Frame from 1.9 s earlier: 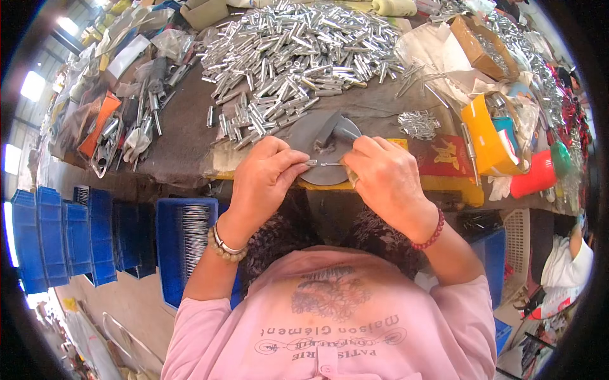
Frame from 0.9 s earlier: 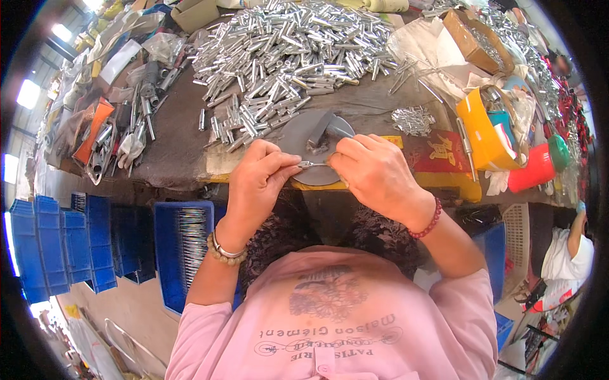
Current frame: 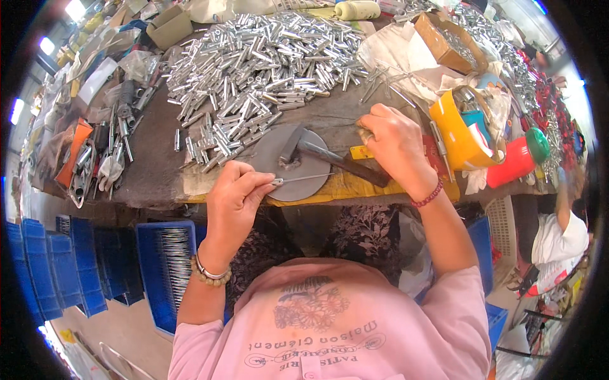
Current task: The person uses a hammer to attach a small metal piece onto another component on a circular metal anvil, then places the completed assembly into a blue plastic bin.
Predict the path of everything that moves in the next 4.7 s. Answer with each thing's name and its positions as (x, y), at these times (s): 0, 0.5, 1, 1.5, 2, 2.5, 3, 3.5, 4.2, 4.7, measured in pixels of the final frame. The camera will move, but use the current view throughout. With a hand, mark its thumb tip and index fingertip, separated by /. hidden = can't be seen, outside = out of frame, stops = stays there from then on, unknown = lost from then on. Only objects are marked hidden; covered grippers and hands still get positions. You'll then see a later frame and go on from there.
thin metal rod: (308, 177) (296, 179) hidden hidden hidden hidden hidden (302, 175) (292, 175) (293, 175)
right hand: (370, 131)/(365, 126) (300, 168)/(285, 159) (295, 172)/(273, 148) (289, 171)/(265, 148) (288, 183)/(260, 157) (271, 185)/(247, 165) (287, 182)/(260, 159) (322, 182)/(315, 174) (310, 183)/(308, 177) (304, 192)/(303, 186)

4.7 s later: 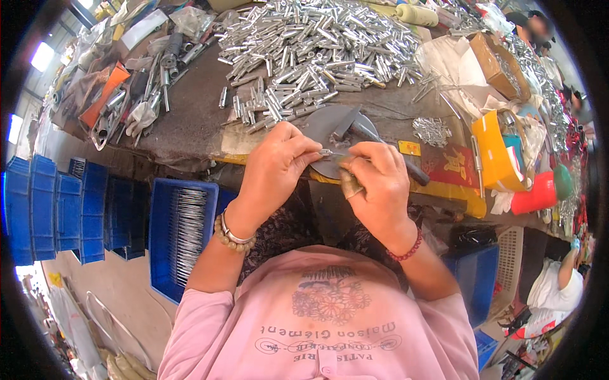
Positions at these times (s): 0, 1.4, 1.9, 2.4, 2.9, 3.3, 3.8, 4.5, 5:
thin metal rod: (340, 155) (357, 157) (345, 150) (339, 160) (339, 159) (332, 156) (339, 159) (348, 164) hidden
left hand: (316, 157)/(314, 148) (307, 167)/(309, 156) (312, 164)/(311, 155) (310, 162)/(310, 152) (309, 162)/(310, 151) (312, 161)/(310, 152) (315, 162)/(316, 152) (307, 165)/(311, 155) (309, 163)/(312, 154)
right hand: (346, 174)/(348, 167) (402, 146)/(404, 141) (361, 157)/(359, 152) (360, 167)/(356, 159) (357, 165)/(355, 160) (352, 165)/(353, 166) (348, 168)/(349, 168) (423, 140)/(421, 136) (415, 134)/(409, 127)

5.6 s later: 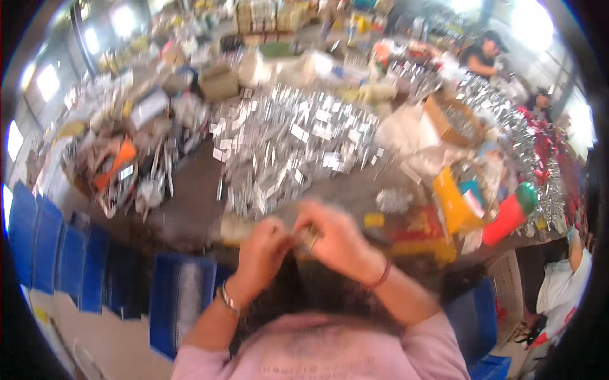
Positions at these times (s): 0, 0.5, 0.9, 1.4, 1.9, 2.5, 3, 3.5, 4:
left hand: (292, 244)/(291, 238) (299, 237)/(299, 230) (279, 242)/(283, 236) (282, 238)/(281, 231) (282, 237)/(285, 229) (295, 235)/(294, 228) (293, 240)/(294, 231) (296, 236)/(295, 228) (302, 239)/(301, 233)
right hand: (301, 231)/(301, 225) (315, 229)/(310, 211) (295, 237)/(291, 216) (291, 240)/(285, 223) (288, 241)/(282, 225) (310, 233)/(300, 219) (356, 227)/(352, 212) (328, 249)/(329, 243) (321, 258)/(322, 250)

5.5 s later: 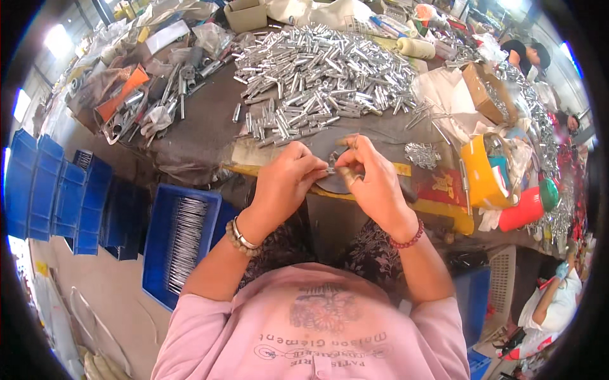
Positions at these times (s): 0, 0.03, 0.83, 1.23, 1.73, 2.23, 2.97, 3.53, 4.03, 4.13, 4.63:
hammer with dark handle: (407, 195) (407, 195) (407, 195) (407, 195) (407, 195) (407, 195) (370, 157) (358, 174) (375, 163) (374, 162) (367, 145)
right hand: (344, 168)/(344, 147) (343, 168)/(343, 146) (344, 163)/(332, 144) (343, 163)/(338, 146) (329, 171)/(325, 158) (329, 174)/(326, 162) (379, 175)/(378, 153) (387, 199)/(379, 177) (394, 191)/(390, 164) (395, 190)/(390, 164) (390, 167)/(381, 149)

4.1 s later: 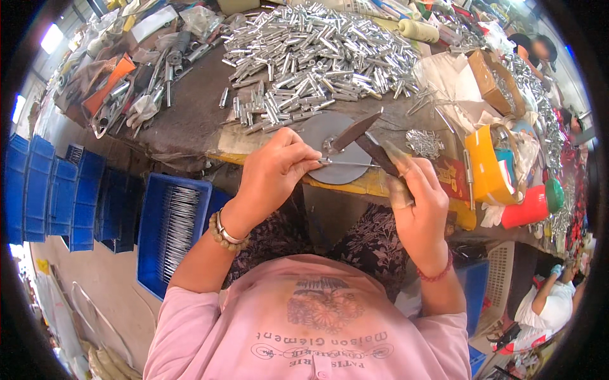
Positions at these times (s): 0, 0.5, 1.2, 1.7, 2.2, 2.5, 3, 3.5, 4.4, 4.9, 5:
hammer with dark handle: (373, 149) (365, 130) (377, 128) (380, 133) (366, 153) (368, 153) (345, 162) (360, 147) (363, 142) stops
silver metal socket: (324, 161) (322, 163) (316, 163) (320, 163) (321, 162) (321, 162) (319, 163) (320, 163) (317, 171) (198, 190) (179, 208)
thin metal rod: (355, 164) (352, 165) (340, 167) (347, 169) (351, 169) (350, 171) (350, 170) (349, 168) (321, 204) (218, 212) (200, 224)
left hand: (315, 165)/(314, 158) (310, 168)/(313, 157) (308, 166)/(310, 156) (307, 166)/(311, 157) (310, 167)/(313, 157) (309, 166)/(312, 156) (312, 167)/(312, 158) (311, 167)/(311, 159) (307, 185)/(293, 153) (199, 197)/(194, 187) (184, 214)/(177, 209)
right hand: (396, 180)/(390, 152) (390, 153)/(381, 134) (365, 172)/(358, 167) (397, 158)/(394, 136) (392, 190)/(379, 168) (393, 191)/(382, 169) (374, 197)/(362, 176) (382, 178)/(374, 156) (322, 231)/(319, 218) (355, 176)/(353, 161) (356, 174)/(354, 160)

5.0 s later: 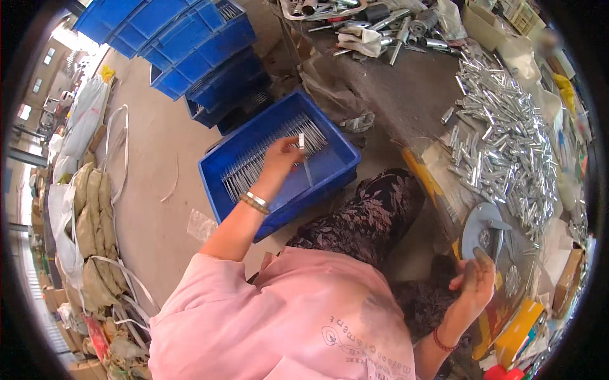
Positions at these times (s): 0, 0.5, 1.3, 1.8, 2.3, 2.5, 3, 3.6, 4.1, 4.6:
silver metal socket: hidden hidden (455, 168) (452, 170) (461, 236) (462, 235) (461, 237) (466, 240) (462, 240) (459, 240)
thin metal rod: hidden hidden hidden hidden (536, 262) (526, 259) (465, 251) stops
left hand: (303, 152)/(297, 140) (281, 137)/(278, 136) (450, 176)/(458, 164) (442, 170)/(445, 164) (454, 239)/(462, 231) (455, 236)/(459, 230) (454, 236)/(461, 230) (459, 236)/(465, 229) (454, 235)/(463, 229) (449, 234)/(461, 231)
right hand: (470, 264)/(475, 252) (470, 265)/(472, 256) (450, 277)/(451, 268) (510, 288)/(516, 282) (517, 277)/(526, 270) (516, 271)/(524, 264) (466, 267)/(472, 261) (465, 275)/(468, 273) (470, 272)/(474, 270) (472, 264)/(472, 262)

